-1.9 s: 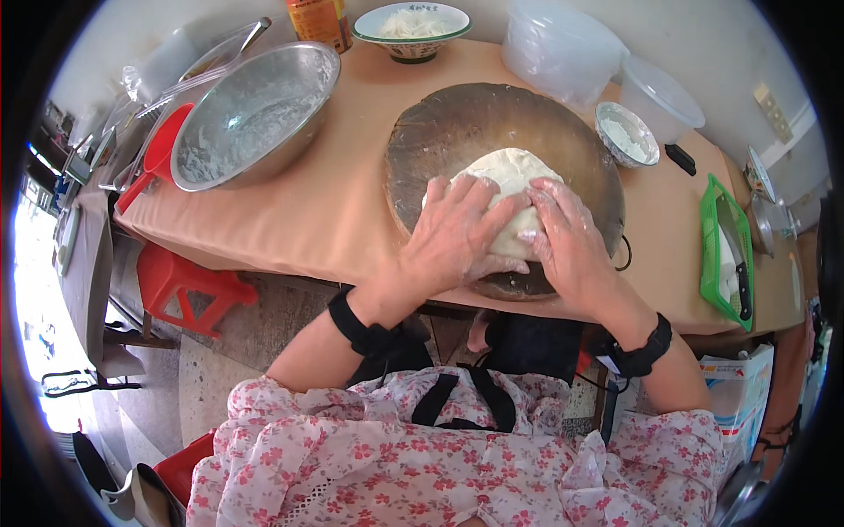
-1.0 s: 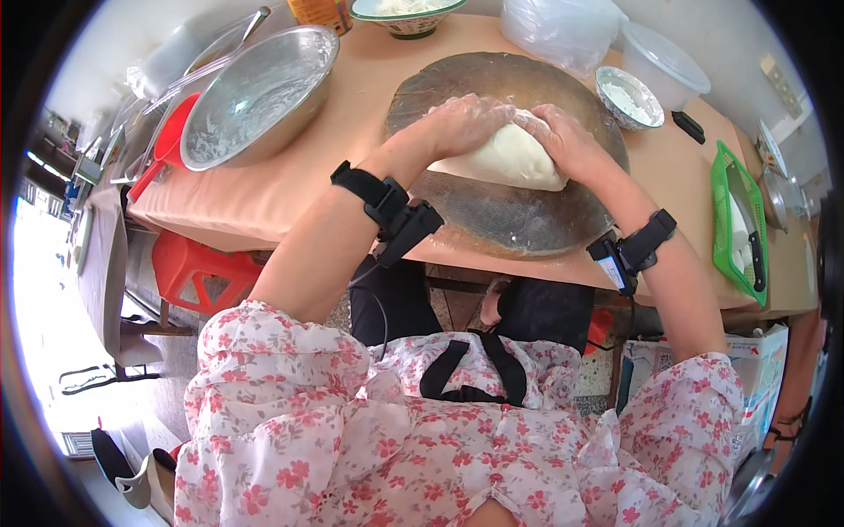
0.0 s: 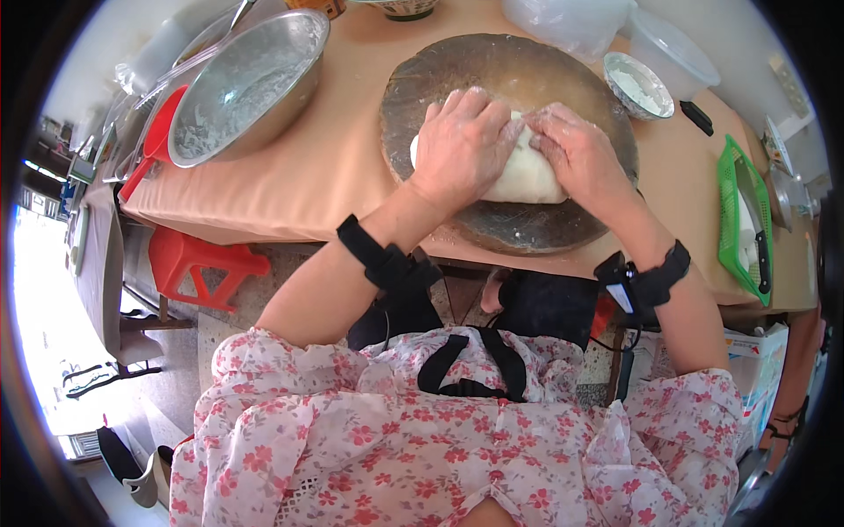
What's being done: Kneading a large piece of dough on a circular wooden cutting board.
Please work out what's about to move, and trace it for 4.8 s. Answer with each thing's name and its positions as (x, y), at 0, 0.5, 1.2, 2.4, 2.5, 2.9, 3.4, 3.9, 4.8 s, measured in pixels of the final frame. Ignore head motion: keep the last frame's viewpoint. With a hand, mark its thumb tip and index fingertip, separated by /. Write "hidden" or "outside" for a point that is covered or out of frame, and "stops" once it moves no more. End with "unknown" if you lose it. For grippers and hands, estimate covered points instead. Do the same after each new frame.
large white dough: (504, 162) (517, 152) (500, 183) (497, 179) (494, 179) (497, 179) (498, 175) (495, 178) (492, 180)
left hand: (513, 129)/(502, 123) (509, 121)/(502, 116) (513, 214)/(523, 183) (513, 206)/(521, 168) stops
right hand: (532, 142)/(527, 128) (542, 114)/(528, 107) (537, 171)/(532, 133) (538, 167)/(531, 134) stops

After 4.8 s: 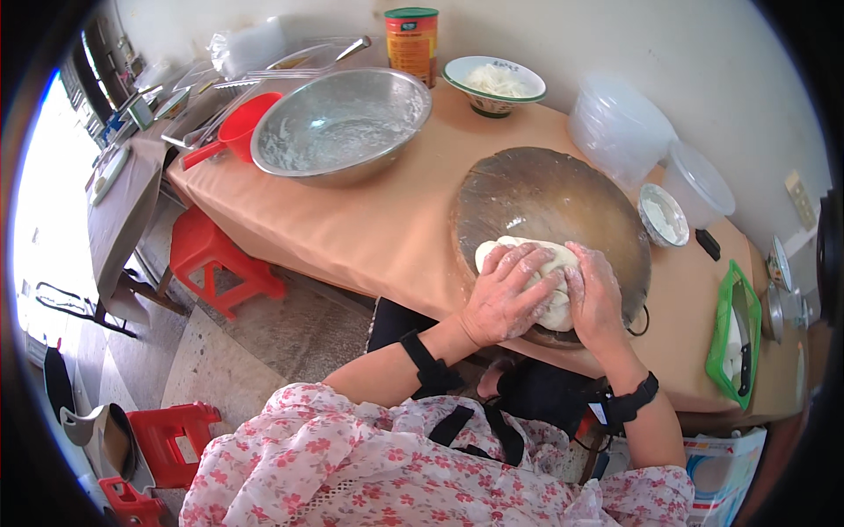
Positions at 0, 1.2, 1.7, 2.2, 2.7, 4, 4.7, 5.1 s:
left hand: (540, 302)/(558, 274) (542, 306)/(559, 284) (543, 303)/(557, 281) (542, 307)/(558, 282) (543, 305)/(560, 279) (547, 307)/(567, 275) (536, 325)/(555, 292) (534, 326)/(560, 299)

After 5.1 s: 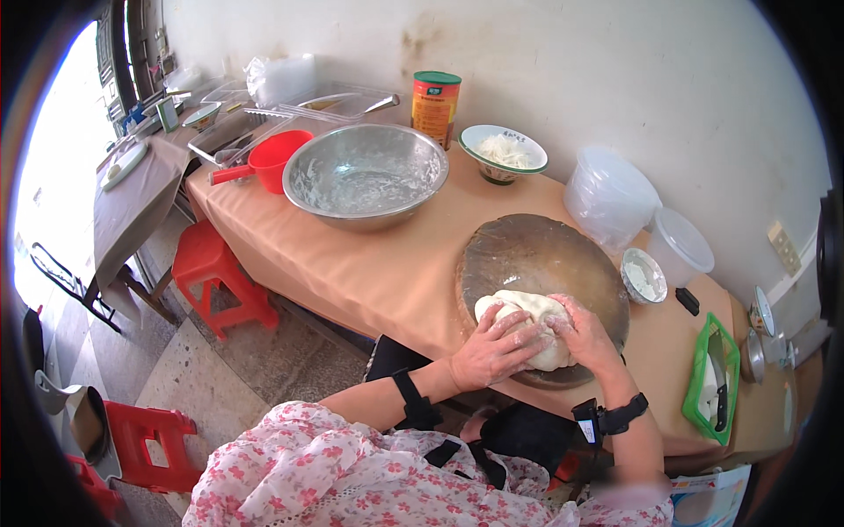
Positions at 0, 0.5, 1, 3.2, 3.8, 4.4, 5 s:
large white dough: (529, 327) (533, 326) (545, 315) (554, 324) (527, 271) (552, 326) (550, 322)
left hand: (520, 368)/(544, 343) (523, 365)/(548, 343) (539, 349)/(566, 331) (525, 348)/(557, 307) (504, 288)/(519, 238) (521, 342)/(548, 293) (533, 324)/(542, 277)
right hand: (548, 322)/(550, 301) (550, 309)/(552, 298) (566, 300)/(565, 284) (562, 365)/(574, 314) (543, 306)/(545, 259) (579, 357)/(578, 315) (568, 320)/(588, 294)

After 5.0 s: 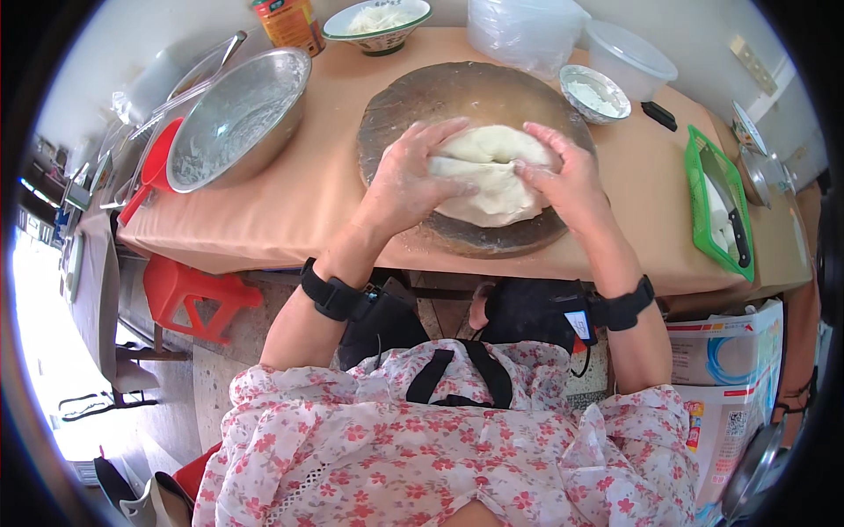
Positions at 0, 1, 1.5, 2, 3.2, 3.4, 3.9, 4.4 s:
large white dough: (489, 175) (504, 158) (445, 155) (441, 150) (533, 148) (537, 150) (506, 176) (505, 175)
left hand: (466, 185)/(457, 126) (465, 170)/(475, 110) (402, 138)/(434, 93) (412, 155)/(433, 98) (491, 164)/(509, 96) (497, 179)/(515, 108) (468, 210)/(474, 137) (476, 212)/(474, 146)
right hand: (512, 165)/(527, 128) (521, 180)/(536, 131) (468, 204)/(471, 145) (459, 201)/(472, 122) (573, 185)/(566, 120) (567, 189)/(570, 128) (544, 211)/(545, 146) (546, 211)/(555, 152)

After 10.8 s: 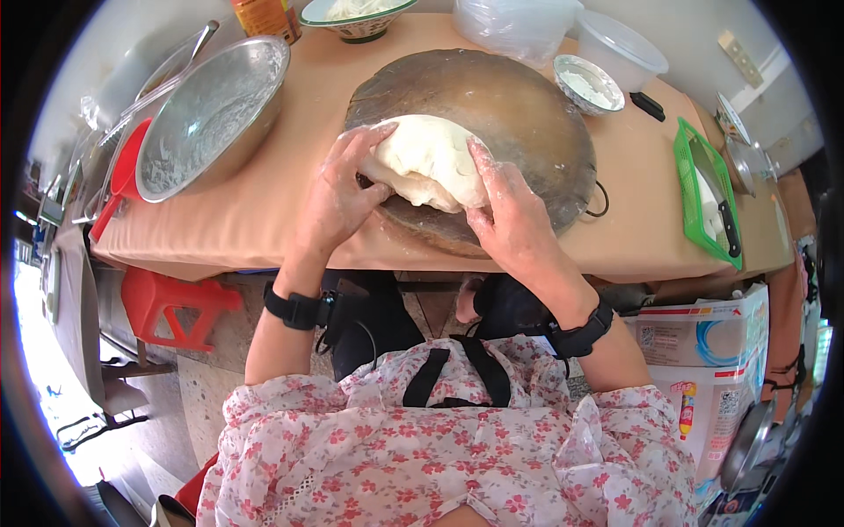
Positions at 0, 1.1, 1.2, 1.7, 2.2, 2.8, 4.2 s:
large white dough: (425, 162) (511, 185) (505, 164) (506, 186) (497, 182) (485, 169) (481, 170)
left hand: (385, 189)/(391, 129) (460, 210)/(459, 155) (453, 202)/(441, 149) (494, 225)/(492, 153) (479, 186)/(476, 135) (454, 141)/(456, 109) (470, 136)/(481, 120)
right hand: (473, 211)/(473, 140) (555, 212)/(558, 150) (553, 181)/(550, 121) (527, 157)/(512, 129) (509, 175)/(504, 125) (487, 137)/(489, 106) (517, 134)/(514, 122)

